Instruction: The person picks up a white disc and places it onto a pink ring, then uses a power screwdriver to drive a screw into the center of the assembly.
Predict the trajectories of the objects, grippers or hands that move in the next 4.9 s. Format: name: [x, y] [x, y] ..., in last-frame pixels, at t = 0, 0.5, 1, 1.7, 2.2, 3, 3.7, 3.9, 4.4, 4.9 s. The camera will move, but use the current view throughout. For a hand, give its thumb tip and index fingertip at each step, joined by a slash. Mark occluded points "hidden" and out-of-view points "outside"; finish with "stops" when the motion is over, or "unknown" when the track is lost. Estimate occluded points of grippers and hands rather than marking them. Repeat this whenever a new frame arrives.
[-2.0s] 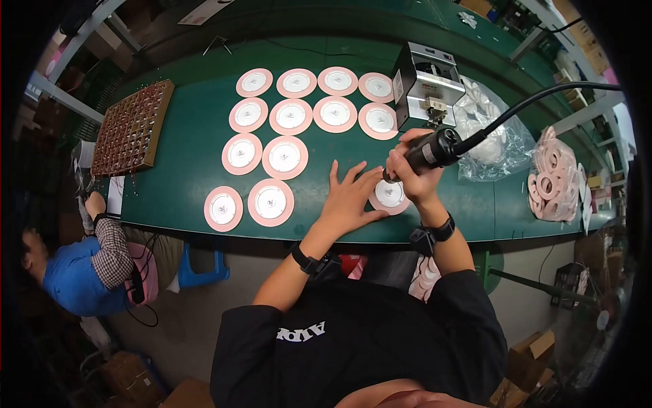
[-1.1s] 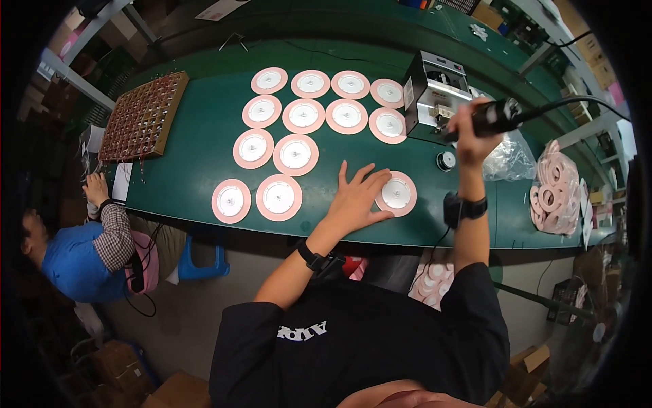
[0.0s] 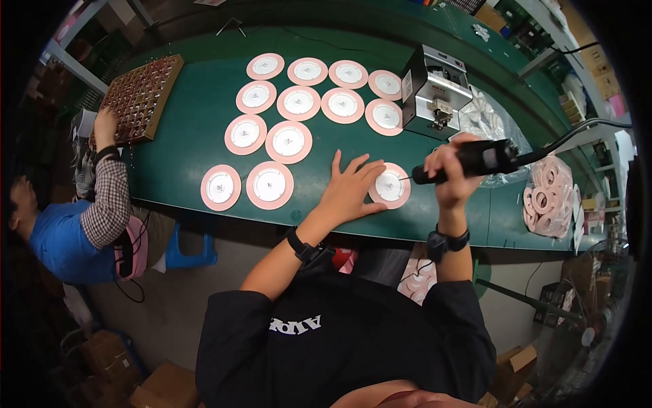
black electric screwdriver: [474, 160] [440, 174] [427, 184] [440, 194] [514, 276] [498, 234] [501, 83] [518, 141] [494, 186] [500, 188]
pink ring with white disc: [389, 186] [389, 186] [389, 186] [389, 186] [449, 245] hidden hidden hidden hidden hidden
pink ring with white disc: [270, 185] [270, 185] [270, 185] [270, 185] [270, 185] [366, 196] [417, 189] [423, 190] stops
pink ring with white disc: [220, 188] [220, 188] [220, 188] [220, 188] [220, 188] [316, 185] [375, 165] [380, 167] stops
left hand: [382, 208]/[384, 169] [382, 207]/[384, 170] [384, 208]/[385, 171] [387, 210]/[387, 174] [407, 247]/[418, 214] [360, 218]/[351, 185] [399, 217]/[403, 191] [402, 216]/[408, 190] [412, 213]/[416, 187] [412, 213]/[418, 187]
right hand: [446, 152]/[456, 136] [408, 169]/[420, 160] [395, 179]/[408, 172] [412, 184]/[425, 177] [502, 270]/[512, 252] [477, 224]/[488, 209] [476, 75]/[482, 72] [491, 131]/[499, 120] [462, 175]/[478, 163] [467, 176]/[482, 165]

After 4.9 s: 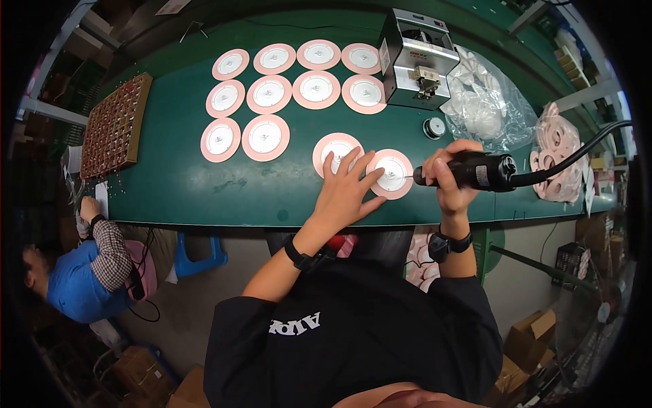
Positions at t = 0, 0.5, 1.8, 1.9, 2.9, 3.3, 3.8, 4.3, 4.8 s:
black electric screwdriver: [473, 171] [465, 164] [424, 157] [425, 157] [420, 155] [420, 158] [420, 155] [428, 147] [444, 165]
left hand: [380, 201]/[382, 173] [380, 197]/[380, 170] [321, 274]/[322, 262] [320, 273]/[321, 261] [306, 284]/[320, 277] [306, 280]/[315, 268] [304, 271]/[311, 266] [323, 264]/[332, 260] [322, 274]/[327, 267]
right hand: [433, 162]/[450, 147] [429, 158]/[444, 148] [393, 157]/[404, 146] [393, 157]/[404, 147] [390, 156]/[402, 147] [388, 159]/[399, 149] [388, 157]/[400, 145] [393, 151]/[403, 141] [407, 158]/[421, 145]

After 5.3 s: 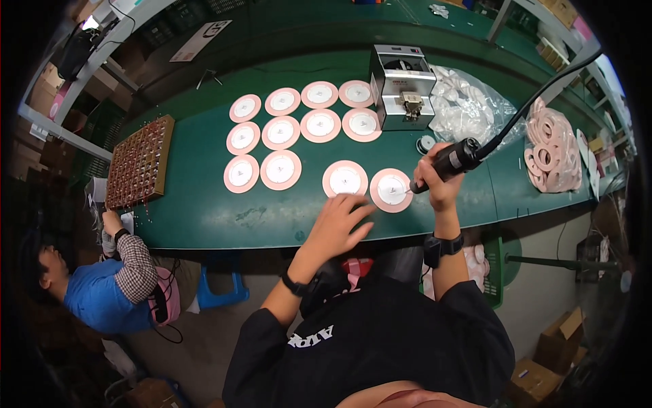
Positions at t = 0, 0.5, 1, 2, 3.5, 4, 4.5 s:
black electric screwdriver: [449, 162] [469, 116] [455, 78] [437, 146] hidden [450, 201] [450, 200]
left hand: [369, 227]/[372, 212] [376, 222]/[382, 203] [374, 221]/[380, 202] unknown
right hand: [422, 163]/[431, 150] [436, 111]/[447, 99] [428, 76]/[437, 68] [407, 148]/[418, 134] unknown

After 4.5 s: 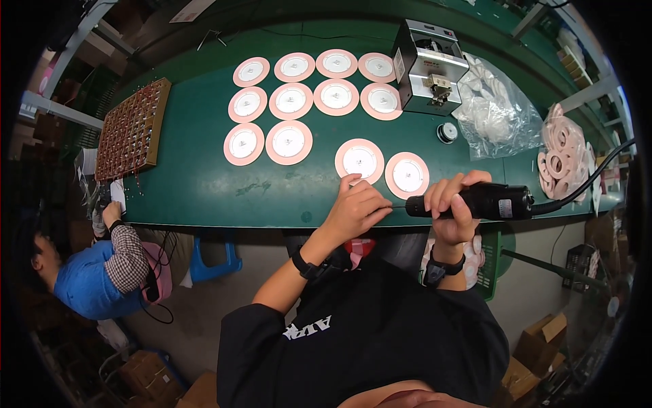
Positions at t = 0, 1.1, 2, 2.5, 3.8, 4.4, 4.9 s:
black electric screwdriver: [479, 202] [463, 181] [459, 184] [459, 182] [492, 121] [463, 132] [497, 108]
left hand: [387, 211]/[387, 205] [391, 217]/[400, 187] stops
right hand: [456, 198]/[465, 176] [430, 173]/[444, 163] [422, 178]/[437, 161] [425, 180]/[438, 154] [463, 112]/[473, 98] [433, 127]/[445, 119] [465, 92]/[477, 89]

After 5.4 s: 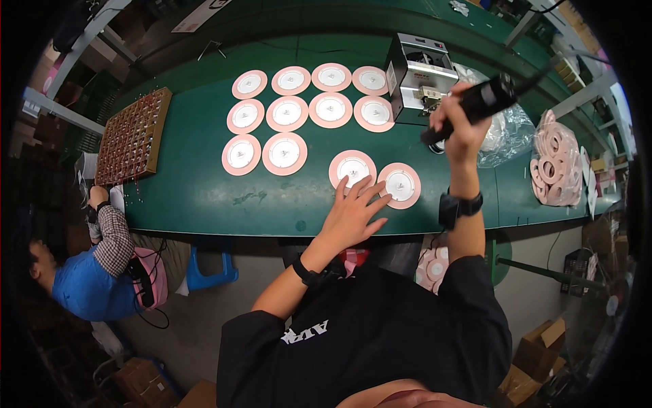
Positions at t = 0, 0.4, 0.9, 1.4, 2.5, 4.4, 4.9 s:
black electric screwdriver: [475, 106] [438, 155] [430, 149] [504, 133] [460, 151] [441, 166] [438, 165]
pink ring with white disc: [398, 186] [398, 186] [398, 186] [443, 215] hidden hidden hidden
pink ring with white disc: [352, 172] [352, 172] [352, 172] [352, 172] [378, 179] stops
right hand: [444, 100]/[452, 89] [405, 153]/[415, 140] [394, 150]/[407, 142] [470, 117]/[476, 104] [427, 145]/[439, 129] [404, 162]/[419, 145] [403, 161]/[418, 148]

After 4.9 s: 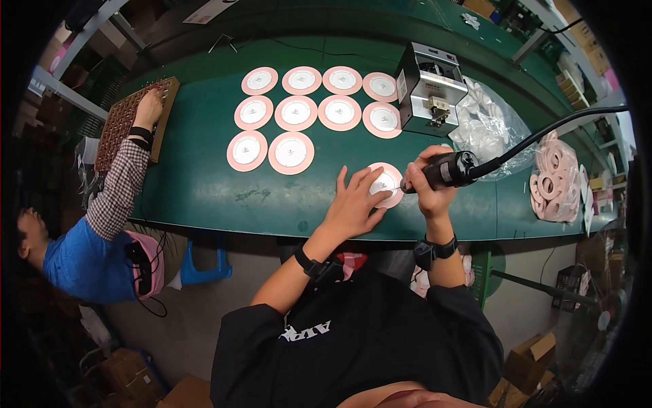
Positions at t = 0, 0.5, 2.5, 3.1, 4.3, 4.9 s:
black electric screwdriver: [443, 171] [442, 164] [461, 160] [452, 156] [459, 150] [449, 147]
right hand: [410, 166]/[424, 154] [406, 161]/[421, 150] [430, 153]/[443, 141] [424, 153]/[434, 144] [430, 146]/[439, 132] [417, 147]/[428, 138]

